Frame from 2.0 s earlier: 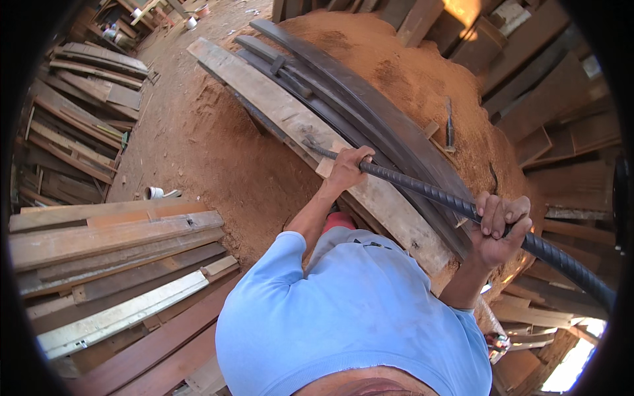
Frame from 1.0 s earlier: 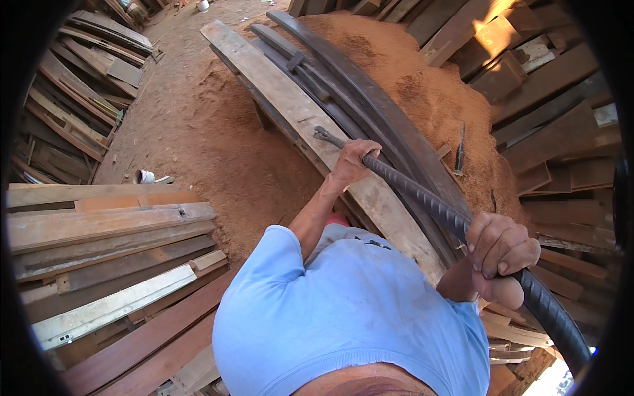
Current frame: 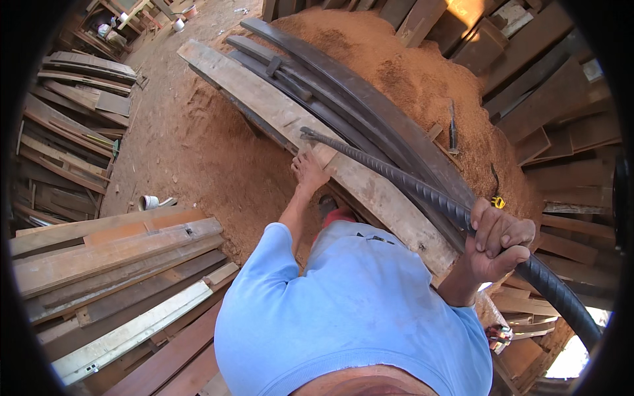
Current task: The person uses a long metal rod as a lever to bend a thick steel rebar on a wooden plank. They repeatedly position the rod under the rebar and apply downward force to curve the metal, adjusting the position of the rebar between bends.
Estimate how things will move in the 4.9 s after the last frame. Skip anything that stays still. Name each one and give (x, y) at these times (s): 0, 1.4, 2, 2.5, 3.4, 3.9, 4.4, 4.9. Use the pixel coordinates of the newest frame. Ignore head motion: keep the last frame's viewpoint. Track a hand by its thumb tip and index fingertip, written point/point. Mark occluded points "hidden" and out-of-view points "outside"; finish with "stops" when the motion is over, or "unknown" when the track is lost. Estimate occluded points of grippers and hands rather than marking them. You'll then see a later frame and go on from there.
ribbed steel rebar crowbar: (431, 196) (452, 210) (451, 221) (498, 263) (492, 252) (520, 264) (528, 226) (492, 227)
left hand: (331, 168)/(308, 147) (399, 183)/(404, 180) (428, 206)/(439, 190) (480, 213)/(471, 209) (449, 219)/(458, 212) (474, 198)/(475, 194) (468, 166)/(470, 161) (464, 204)/(473, 197)
right hand: (527, 262)/(508, 242) (571, 323)/(569, 312) (568, 309)/(561, 306) (553, 345)/(561, 317) (561, 293)/(552, 292) (582, 336)/(582, 319) unknown

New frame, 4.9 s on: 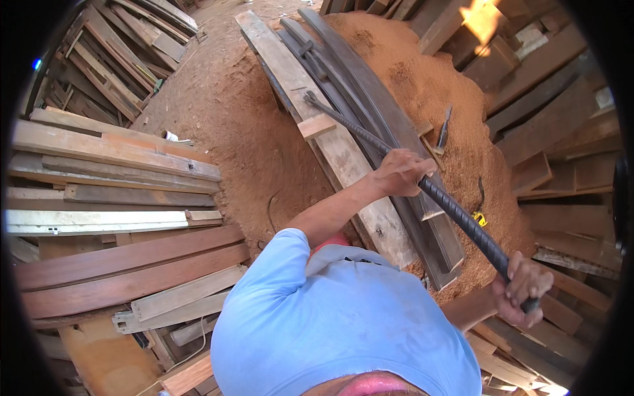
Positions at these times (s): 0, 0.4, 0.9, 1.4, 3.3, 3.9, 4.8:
ribbed steel rebar crowbar: (431, 189) (426, 214) (433, 169) (375, 103) (313, 41) (287, 46) outside
thin metal nail: (298, 88) (298, 88) (298, 88) (298, 88) (299, 92) (303, 84) (361, 82)
left hand: (418, 178)/(427, 171) (408, 204)/(421, 196) (397, 147)/(404, 139) (330, 141)/(318, 110) (297, 102)/(297, 94) (299, 88)/(301, 87) (357, 91)/(360, 97)
right hand: (542, 304)/(536, 294) (506, 290)/(501, 289) (574, 296)/(574, 266) (511, 124)/(493, 111) outside (258, 48)/(295, 29) outside

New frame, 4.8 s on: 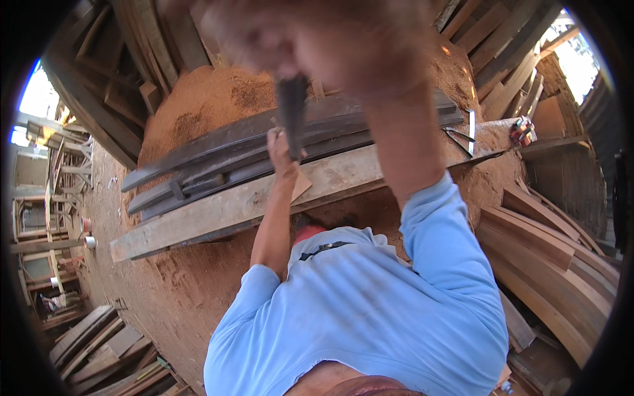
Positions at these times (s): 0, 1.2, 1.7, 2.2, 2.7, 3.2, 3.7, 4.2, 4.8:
ribbed steel rebar crowbar: (291, 104) hidden hidden hidden (200, 218) (151, 333) (102, 306) (87, 278) (91, 277)
small wooden block: (300, 184) (302, 179) (264, 185) (243, 198) (246, 202) (234, 206) (229, 210) (220, 208) (230, 204)
left hand: (280, 133)/(286, 133) (307, 195)/(293, 166) (271, 179)/(252, 166) (244, 194)/(234, 185) (249, 199)/(240, 189) (248, 204)/(241, 174) (239, 210)/(249, 185) (238, 218)/(237, 193) (248, 204)/(252, 182)

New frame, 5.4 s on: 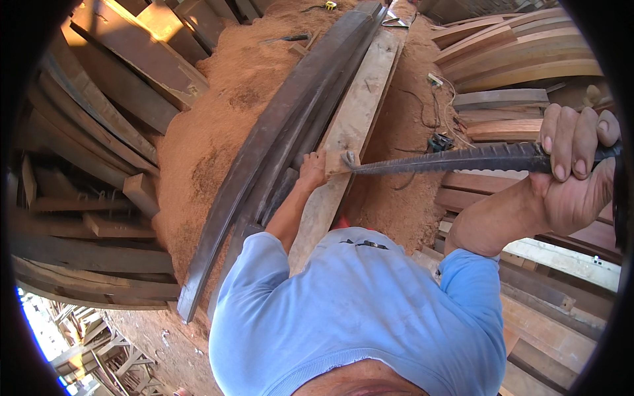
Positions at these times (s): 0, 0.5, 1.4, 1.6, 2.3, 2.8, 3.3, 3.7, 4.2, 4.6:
ribbed steel rebar crowbar: (480, 158) (474, 149) (487, 265) (508, 306) (510, 359) outside outside (384, 395) (373, 395) (374, 394)
left hand: (329, 176)/(324, 151) (328, 174)/(326, 151) (324, 174)/(313, 146) (317, 204)/(304, 177) (313, 238)/(301, 213) (309, 234)/(303, 208) (406, 243)/(417, 168) (414, 327)/(425, 326) (398, 330)/(413, 328) (401, 327)/(417, 330)

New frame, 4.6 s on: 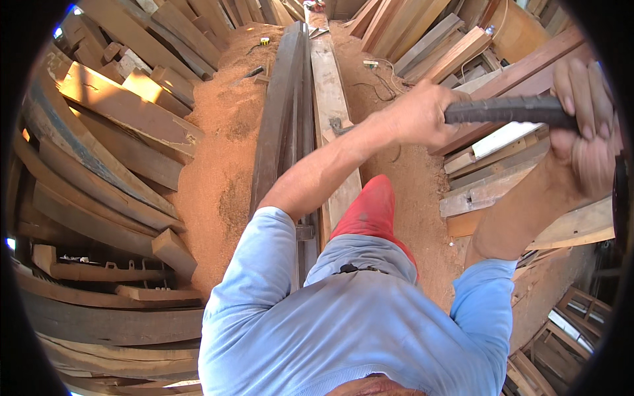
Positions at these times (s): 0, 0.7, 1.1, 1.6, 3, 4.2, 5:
ribbed steel rebar crowbar: (475, 111) (486, 148) (459, 225) (446, 238) (377, 205) (370, 216) (434, 224)
left hand: (457, 128)/(467, 121) (450, 147)/(467, 134) (452, 216)/(465, 207) (449, 241)/(457, 232) (414, 286)/(416, 284) (311, 127)/(318, 120) (328, 155)/(318, 139)

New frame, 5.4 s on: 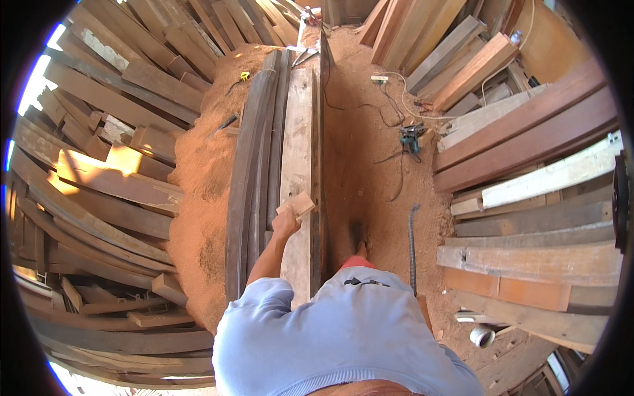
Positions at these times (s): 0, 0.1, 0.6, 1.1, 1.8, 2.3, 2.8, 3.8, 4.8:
ribbed steel rebar crowbar: (413, 262) (413, 246) (392, 169) (360, 122) (376, 95) (341, 56) (331, 48) (291, 25) (326, 64)
small wooden block: (298, 206) (297, 206) (304, 174) (302, 112) (292, 111) (292, 111) (292, 111) (303, 106) (284, 96)
left hand: (298, 221)/(289, 209) (298, 221)/(289, 207) (304, 193)/(298, 173) (309, 131)/(301, 114) (364, 98)/(359, 92) (345, 79)/(337, 76) (333, 72)/(324, 69) (304, 114)/(300, 103) (320, 79)/(318, 68)
right hand: (410, 292)/(412, 296) (410, 275)/(412, 280) (401, 208)/(406, 215) (385, 145)/(394, 151) (350, 88)/(353, 93) outside/(389, 7) outside/(345, 4) outside (331, 25)/(328, 27)

